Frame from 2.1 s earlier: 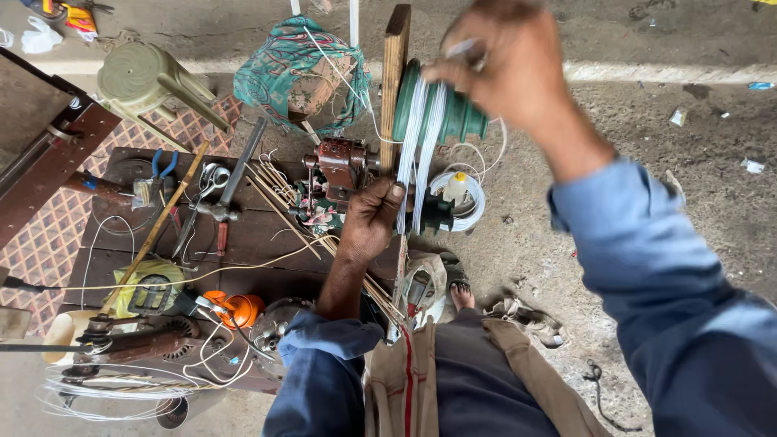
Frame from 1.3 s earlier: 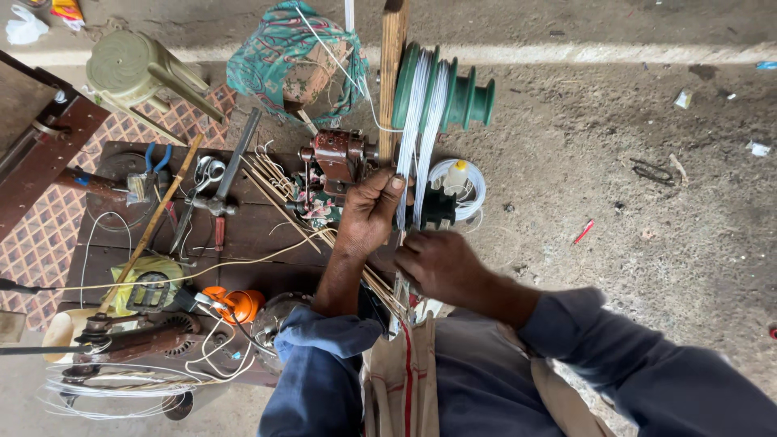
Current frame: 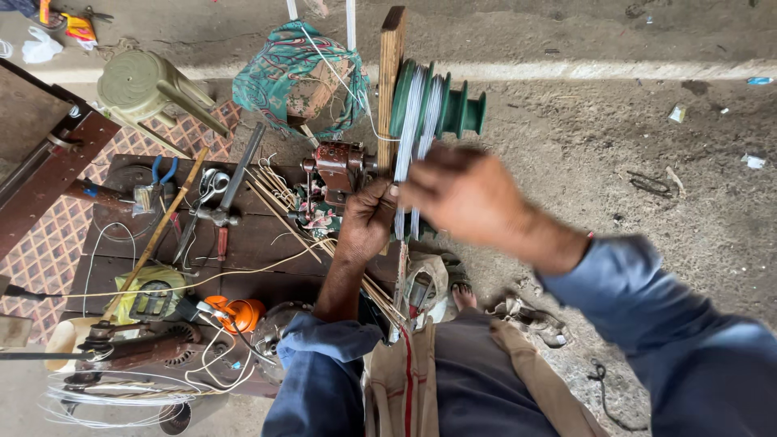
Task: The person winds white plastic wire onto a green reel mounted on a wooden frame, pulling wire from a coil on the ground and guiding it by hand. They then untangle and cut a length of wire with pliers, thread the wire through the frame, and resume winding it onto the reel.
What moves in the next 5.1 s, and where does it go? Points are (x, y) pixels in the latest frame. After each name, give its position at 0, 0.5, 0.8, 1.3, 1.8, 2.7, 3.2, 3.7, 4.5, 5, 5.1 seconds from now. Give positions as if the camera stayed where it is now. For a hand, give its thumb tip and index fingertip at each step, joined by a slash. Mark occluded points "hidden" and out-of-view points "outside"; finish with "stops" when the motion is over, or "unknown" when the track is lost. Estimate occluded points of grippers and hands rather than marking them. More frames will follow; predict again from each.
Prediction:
green reel on wooden frame: (419, 138) (419, 138) (419, 138) (419, 138) (419, 138) (419, 138) (424, 146) (412, 169) (390, 198) (403, 225) (406, 216)
long white wire strand: (477, 228) (470, 231) (466, 233) (484, 172) (494, 168) (512, 162) (485, 175) (489, 189) (432, 209) (446, 202) (436, 199)
left hand: (398, 188)/(408, 189) (401, 190)/(409, 193) (400, 190)/(408, 192) (399, 190)/(409, 185) (401, 189)/(410, 189) (403, 190)/(412, 185) (419, 202)/(418, 193) (409, 217)/(399, 210) (436, 226)/(417, 232) (435, 230)/(432, 232) (447, 216)/(445, 220)
right hand: (419, 183)/(424, 180) (431, 162)/(434, 161) (401, 259)/(408, 263) (436, 63)/(457, 57) (414, 216)/(414, 221) (437, 57)/(447, 55) (442, 100)/(435, 95) (421, 114)/(406, 120) (416, 127)/(394, 142) (422, 118)/(409, 144) (422, 113)/(408, 140)

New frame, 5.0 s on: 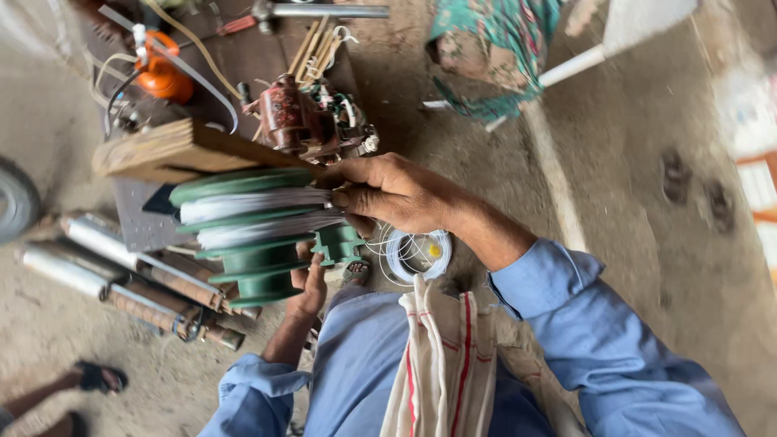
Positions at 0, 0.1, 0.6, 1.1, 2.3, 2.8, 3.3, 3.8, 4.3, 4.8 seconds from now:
green reel on wooden frame: (255, 218) (264, 219) (268, 204) (262, 207) (271, 206) (265, 208) (256, 217) (272, 205) (257, 208) (273, 206)
long white wire strand: (382, 249) (383, 238) (420, 198) stops
left hand: (319, 250)/(321, 248) (337, 259)/(337, 257) (335, 231)/(316, 215) (305, 212)/(295, 203) (299, 178)/(270, 203) (291, 184)/(277, 211) (290, 201)/(313, 219) (294, 197)/(295, 207) (301, 207)/(306, 194) (313, 205)/(323, 195)
right hand: (336, 200)/(315, 194) (346, 197)/(322, 191) (326, 180)/(306, 183) (337, 186)/(325, 190) (340, 186)/(349, 198) (352, 183)/(361, 198) (352, 179)/(348, 191) (288, 155)/(295, 191) (276, 193)/(279, 208) (217, 25)/(201, 23)

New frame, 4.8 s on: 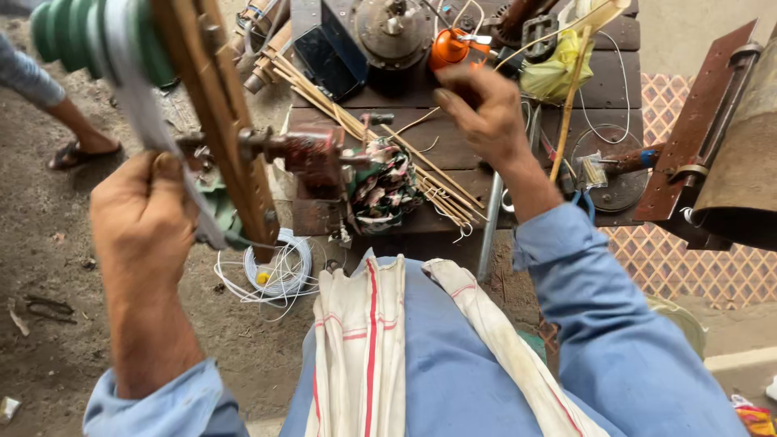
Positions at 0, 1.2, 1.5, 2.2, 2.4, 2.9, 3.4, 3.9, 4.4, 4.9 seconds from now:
green reel on wooden frame: (176, 109) (205, 132) (208, 115) (179, 112) (163, 120) (212, 87) (221, 81) (203, 78) stops
short white wire piece: hidden (528, 103) (524, 100) (538, 109) (504, 94) (242, 139) (258, 144) (170, 159) hidden hidden
left hand: (172, 153)/(199, 168) (175, 148)/(201, 153) (181, 132)/(201, 139) (168, 156)/(184, 155) (175, 181)/(197, 189) (205, 167)/(227, 166) (201, 165)/(234, 156) (208, 163)/(223, 145) (208, 162)/(208, 137) (198, 166)/(178, 141)
right hand: (436, 105)/(440, 91) (513, 131)/(520, 120) (508, 115)/(519, 110) (544, 108)/(551, 115) (519, 108)/(521, 107) (267, 153)/(276, 149) (266, 172)/(260, 166) (220, 175)/(173, 159) (187, 161)/(134, 143) (216, 153)/(169, 140)

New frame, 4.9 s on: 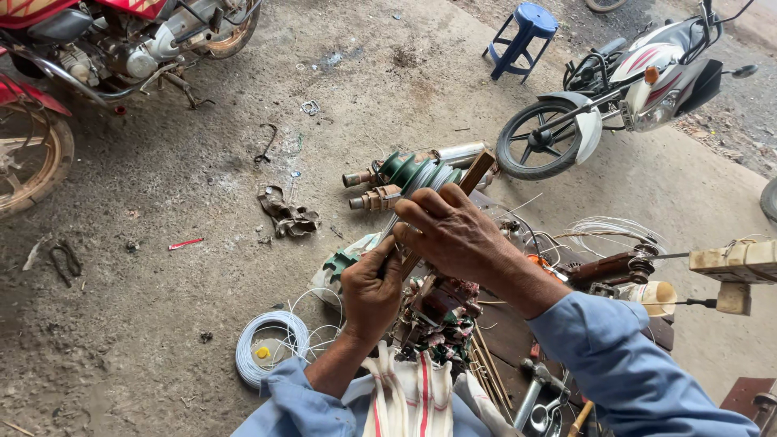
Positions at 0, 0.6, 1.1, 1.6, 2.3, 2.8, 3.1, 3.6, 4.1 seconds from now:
green reel on wooden frame: (419, 209) (416, 211) (415, 213) (416, 226) (418, 242) (386, 252) (371, 259) stops
long white wire strand: (313, 322) (313, 322) (313, 322) (313, 322) (327, 348) (268, 365) (239, 375) (214, 385) (213, 382)
left hand: (397, 252)/(396, 232) (397, 245)/(403, 243) (412, 247)/(401, 240) (369, 259)/(364, 245) (314, 331)/(282, 321) (240, 356)/(253, 373) (201, 363)/(218, 382) (155, 387)/(174, 391) (164, 382)/(188, 364)
right hand: (417, 252)/(401, 231) (425, 247)/(403, 235) (422, 237)/(409, 233) (421, 236)/(404, 225) (420, 282)/(414, 268) (375, 304)/(377, 294) (286, 396)/(279, 377) (275, 398)/(267, 390) (238, 419)/(229, 401)

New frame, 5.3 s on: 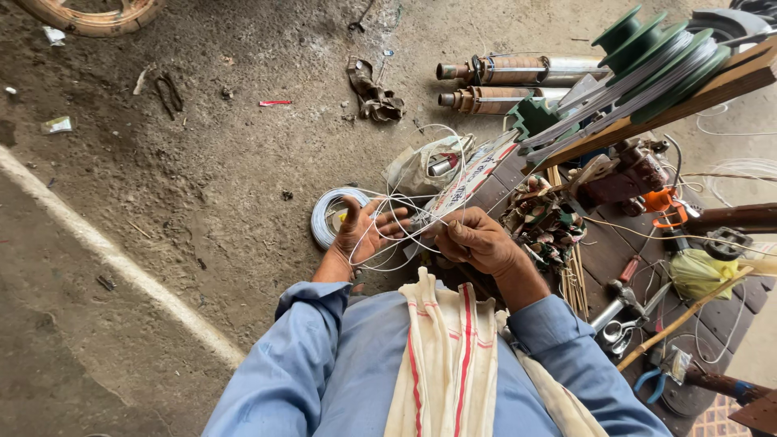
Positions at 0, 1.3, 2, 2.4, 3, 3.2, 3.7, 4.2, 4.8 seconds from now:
long white wire strand: (398, 221) (363, 224) (385, 212) (389, 213) (414, 236) (421, 233) (427, 229) (401, 225) (410, 239)
left hand: (345, 191)/(389, 186) (288, 196)/(289, 196) (327, 220)/(326, 201) (358, 230)/(346, 210) (369, 216)/(366, 194) (356, 197)/(363, 186) (343, 161)/(377, 177) (312, 165)/(312, 148) (367, 193)/(376, 184)
right hand: (457, 224)/(430, 233) (461, 262)/(457, 254) (454, 230)/(444, 201) (448, 223)/(444, 194) (483, 222)/(465, 220) (488, 233)/(468, 231) (478, 233)/(482, 238) (475, 236)/(466, 222) (463, 214)/(452, 210)

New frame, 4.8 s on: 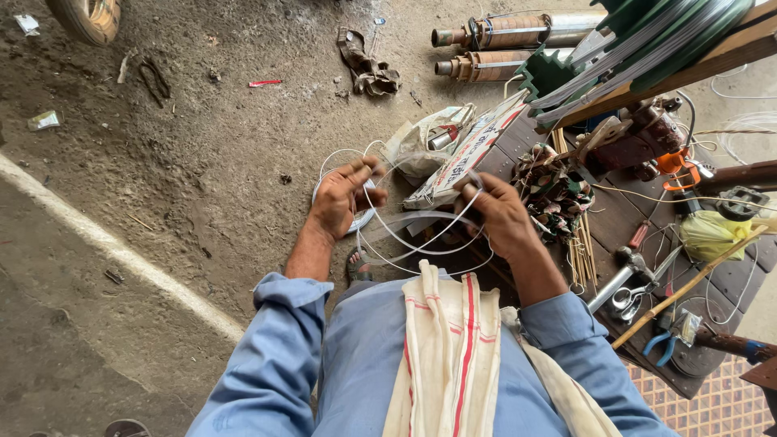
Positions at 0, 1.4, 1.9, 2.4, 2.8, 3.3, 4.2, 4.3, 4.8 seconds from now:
long white wire strand: (413, 218) (378, 184) (344, 184) (317, 202) (275, 196) (330, 187) (388, 194) (392, 206) (398, 216)
left hand: (366, 173)/(375, 163) (318, 181)/(342, 175) (268, 187)/(294, 180) (193, 196)/(222, 195) (107, 193)/(147, 185) (264, 174)/(298, 154) (371, 198)/(328, 184) (374, 231)/(336, 190) (355, 271)/(370, 235)
right hand: (467, 189)/(456, 186) (464, 195)/(469, 155) (435, 224)/(430, 209) (492, 227)/(483, 221) (492, 253)/(480, 234) (375, 226)/(381, 219) (439, 175)/(439, 167) (436, 182)/(437, 170) (426, 203)/(446, 188)

